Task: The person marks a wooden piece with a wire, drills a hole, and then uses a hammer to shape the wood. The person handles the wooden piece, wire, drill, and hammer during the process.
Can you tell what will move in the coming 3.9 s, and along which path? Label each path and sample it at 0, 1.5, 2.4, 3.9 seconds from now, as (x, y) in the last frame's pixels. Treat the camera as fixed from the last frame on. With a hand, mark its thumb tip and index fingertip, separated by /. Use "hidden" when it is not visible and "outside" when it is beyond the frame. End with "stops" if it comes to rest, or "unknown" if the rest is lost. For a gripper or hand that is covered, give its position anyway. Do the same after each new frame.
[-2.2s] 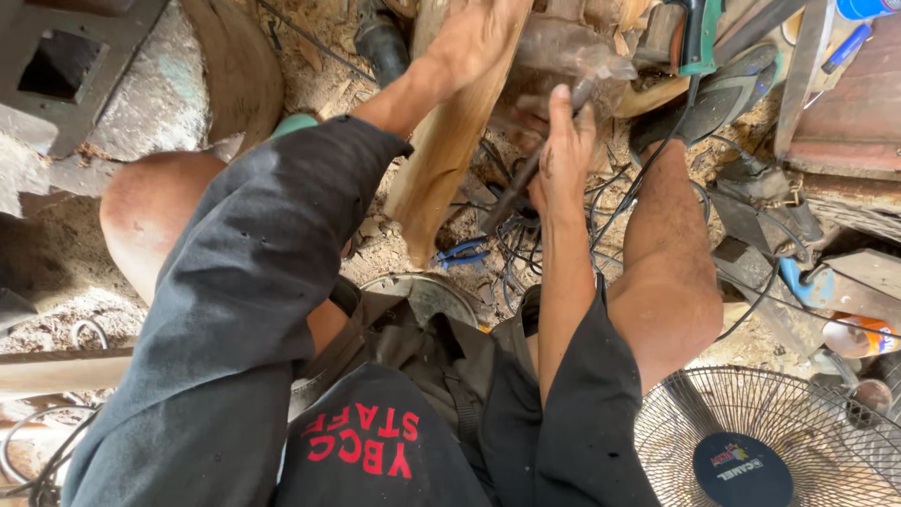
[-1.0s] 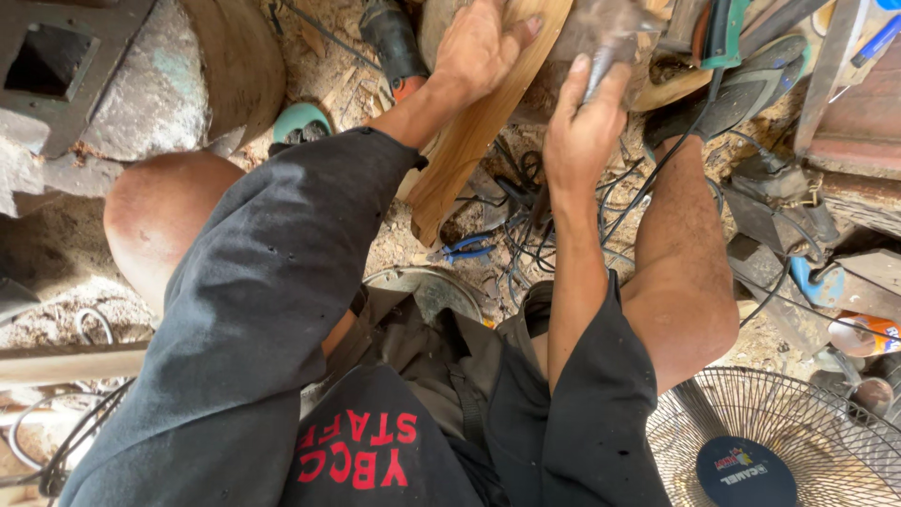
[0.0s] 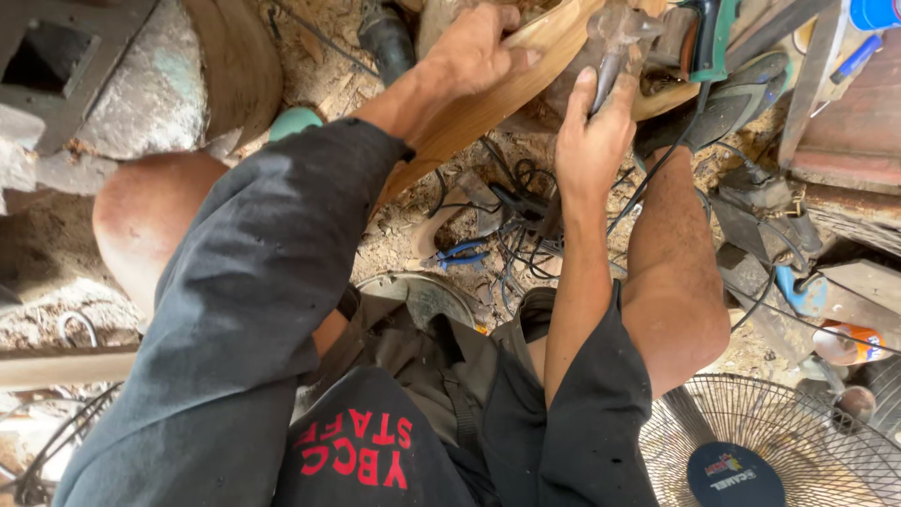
curved wooden plank: (486, 99) (495, 102) (478, 117) (462, 115)
metal hammer: (598, 92) (572, 79) (586, 95) (590, 86)
left hand: (531, 55)/(515, 35) (540, 48)/(527, 29) (540, 74)/(528, 52) (514, 56)/outside
right hand: (589, 68)/(601, 67) (563, 61)/(579, 65) (575, 70)/(584, 68) (583, 58)/(584, 65)

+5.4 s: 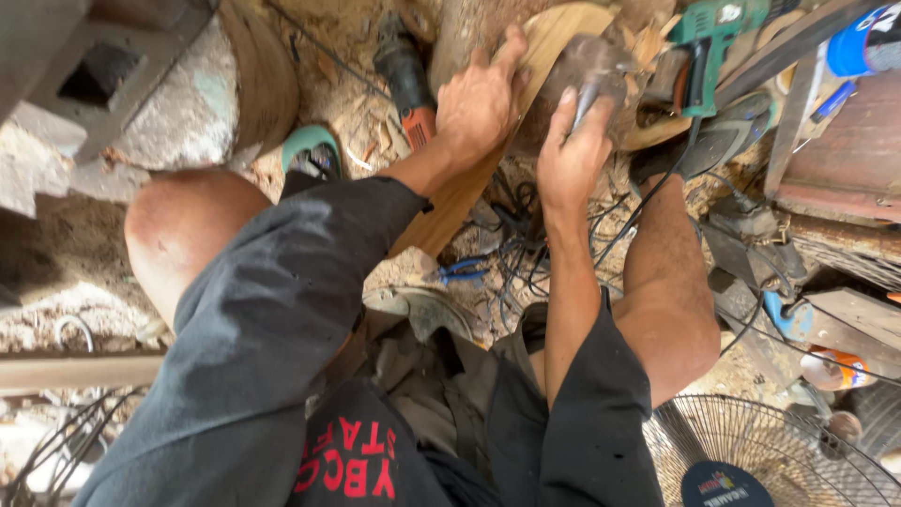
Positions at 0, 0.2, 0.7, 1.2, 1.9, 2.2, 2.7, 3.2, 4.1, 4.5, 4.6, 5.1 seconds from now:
curved wooden plank: (486, 148) (488, 155) (488, 157) (490, 135) (483, 131) (494, 126) (493, 138) (496, 143) (498, 135) (490, 115) stops
metal hammer: (580, 113) (572, 124) (571, 124) (594, 109) (582, 114) (588, 108) (575, 110) (568, 118) (577, 107) (582, 108) (597, 112) (590, 131)
left hand: (525, 71)/(519, 26) (523, 74)/(518, 25) (526, 75)/(521, 25) (525, 78)/(521, 61) (527, 93)/(518, 74) (537, 87)/(528, 63) (538, 83)/(533, 65) (540, 88)/(531, 66) (539, 90)/(531, 77) (512, 147)/(553, 70) (511, 138)/(548, 66) (528, 68)/(512, 44)
right hand: (562, 96)/(571, 106) (565, 93)/(575, 101) (564, 91)/(573, 103) (577, 97)/(587, 103) (571, 106)/(582, 115) (573, 99)/(587, 108) (562, 90)/(576, 97) (558, 104)/(577, 107) (559, 110)/(579, 108) (569, 95)/(581, 107) (590, 88)/(591, 105) (592, 99)/(589, 102)

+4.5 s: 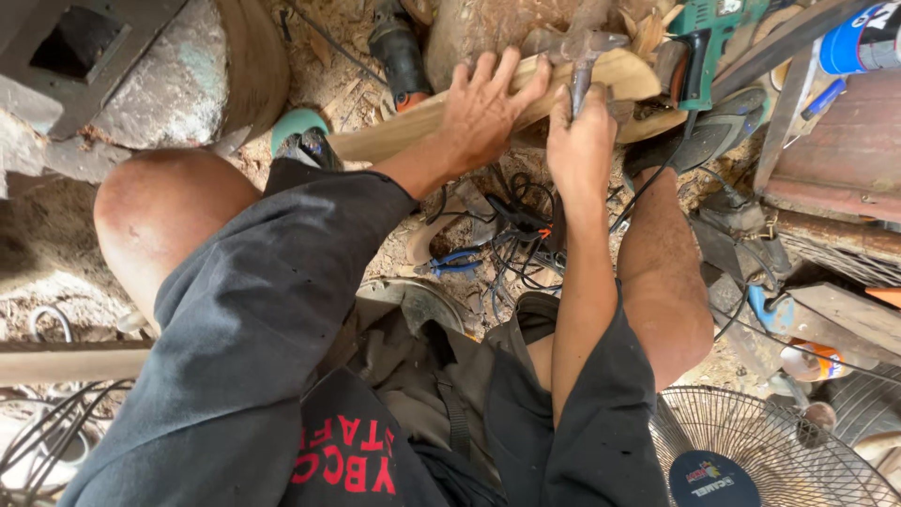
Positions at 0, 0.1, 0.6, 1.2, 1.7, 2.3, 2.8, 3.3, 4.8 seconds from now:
curved wooden plank: (486, 107) (486, 107) (479, 107) (479, 111) (493, 104) (487, 116) (492, 82) (491, 96) (517, 110)
metal hammer: (579, 101) (593, 105) (587, 124) (568, 113) (573, 113) (578, 104) (583, 111) (585, 105) (591, 87)
left hand: (507, 140)/(550, 62) (507, 131)/(544, 58) (525, 60)/(508, 35) (526, 60)/(504, 35) (545, 29)/(508, 56) (516, 91)/(489, 59) (529, 40)/(518, 12) (532, 47)/(518, 21) (538, 88)/(534, 69)
right hand: (566, 88)/(578, 100) (587, 80)/(587, 98) (590, 92)/(586, 95) (563, 90)/(567, 107) (564, 91)/(573, 104) (568, 86)/(576, 102) (577, 90)/(575, 98) (573, 88)/(569, 95) (576, 80)/(586, 92)

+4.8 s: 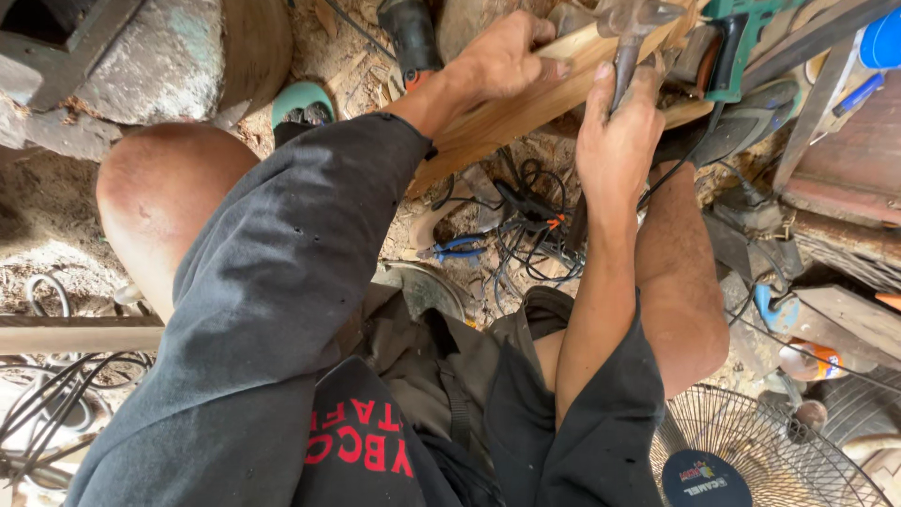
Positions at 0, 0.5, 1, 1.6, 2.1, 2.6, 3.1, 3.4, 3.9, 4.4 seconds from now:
curved wooden plank: (535, 99) (537, 105) (534, 115) (530, 97) (515, 94) (501, 86) (510, 94) (506, 93) (506, 100) (508, 92)
metal hammer: (619, 82) (616, 89) (621, 107) (593, 135) (602, 92) (633, 90) (595, 92) (588, 84) (590, 88) (595, 81)
left hand: (560, 77)/(556, 55) (561, 76)/(556, 57) (566, 79)/(556, 54) (568, 63)/(550, 11) (565, 24)/outside (549, 21)/outside (551, 20)/outside (549, 25)/(535, 5) (545, 32)/(531, 12) (551, 27)/(543, 4)
right hand: (604, 73)/(613, 86) (591, 80)/(600, 92) (607, 79)/(608, 87) (616, 92)/(600, 93) (593, 77)/(592, 84) (641, 75)/(642, 71) (590, 63)/(590, 72) (593, 65)/(589, 77) (584, 65)/(587, 80) (588, 66)/(595, 74)

